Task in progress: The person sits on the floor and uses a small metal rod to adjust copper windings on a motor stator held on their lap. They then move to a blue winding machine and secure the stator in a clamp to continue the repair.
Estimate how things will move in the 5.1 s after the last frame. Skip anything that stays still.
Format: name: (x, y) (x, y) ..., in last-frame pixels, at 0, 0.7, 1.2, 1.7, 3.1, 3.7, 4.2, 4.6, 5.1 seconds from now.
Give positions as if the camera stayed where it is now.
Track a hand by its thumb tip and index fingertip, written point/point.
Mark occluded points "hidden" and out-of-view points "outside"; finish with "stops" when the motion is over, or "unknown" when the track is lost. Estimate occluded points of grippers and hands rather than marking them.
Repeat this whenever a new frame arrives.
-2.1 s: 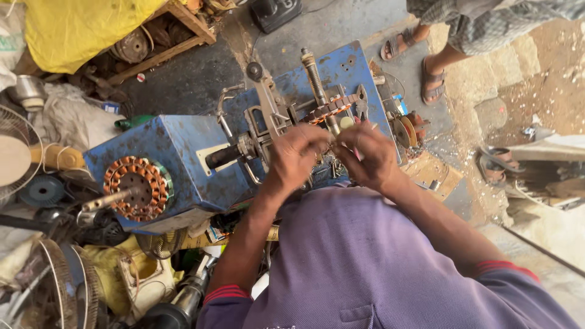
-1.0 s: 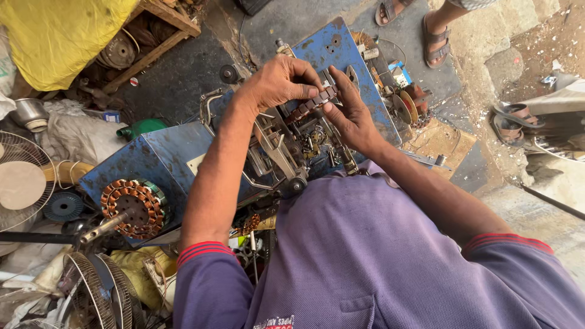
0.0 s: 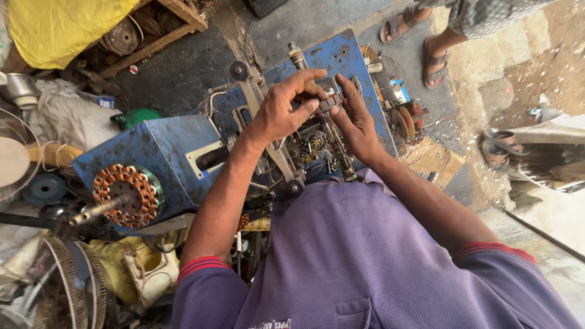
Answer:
copper-wound stator on a thin shaft: (321, 104) (238, 99) (238, 99) (238, 99) (238, 99) (291, 127) (290, 132) (292, 129) (289, 126)
small white insulation strip: hidden hidden hidden (273, 173) (270, 127) (290, 120) (304, 115) (296, 122) hidden
left hand: (315, 102)/(321, 69) (228, 194)/(220, 182) (257, 204)/(252, 192) (271, 176)/(273, 171) (271, 132)/(271, 126) (295, 115)/(303, 110) (294, 122)/(298, 115) (288, 132)/(294, 116) (286, 134)/(285, 98)
right hand: (333, 111)/(341, 80) (338, 117)/(337, 110) (296, 130)/(297, 123) (278, 181)/(272, 180) (293, 158)/(303, 122) (297, 146)/(317, 94) (298, 143)/(316, 97) (297, 134)/(315, 97) (299, 132)/(312, 97)

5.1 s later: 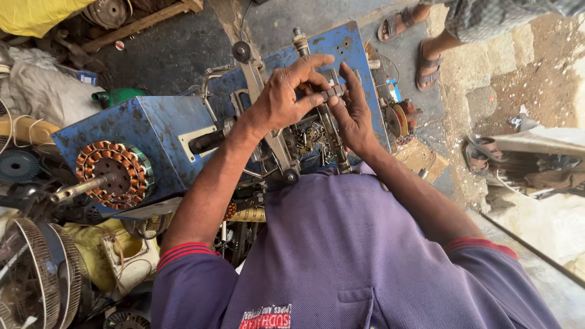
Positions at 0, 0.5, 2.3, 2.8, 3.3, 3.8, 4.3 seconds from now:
right hand: (333, 102)/(347, 68) (326, 102)/(343, 66) (333, 189)/(335, 184) (328, 151)/(338, 154) (337, 167)/(336, 168) (381, 161)/(373, 153) (375, 174)/(374, 171)

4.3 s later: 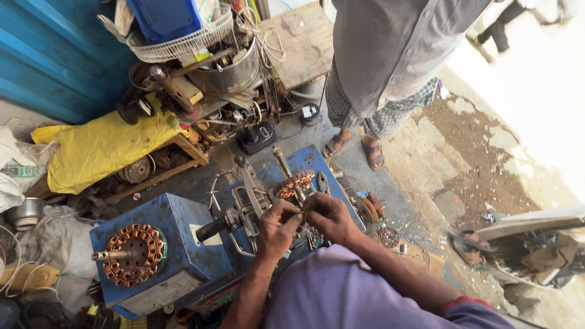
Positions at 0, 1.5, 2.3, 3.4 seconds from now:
copper-wound stator on a thin shaft: (295, 184) (293, 195) (294, 200) (302, 197)
left hand: (301, 211)/(300, 208) (304, 176)/(308, 174) (306, 176)/(306, 172) (304, 178)/(306, 167)
right hand: (308, 211)/(306, 209) (310, 206)/(319, 167) (310, 206)/(318, 169) (315, 190)/(319, 166)

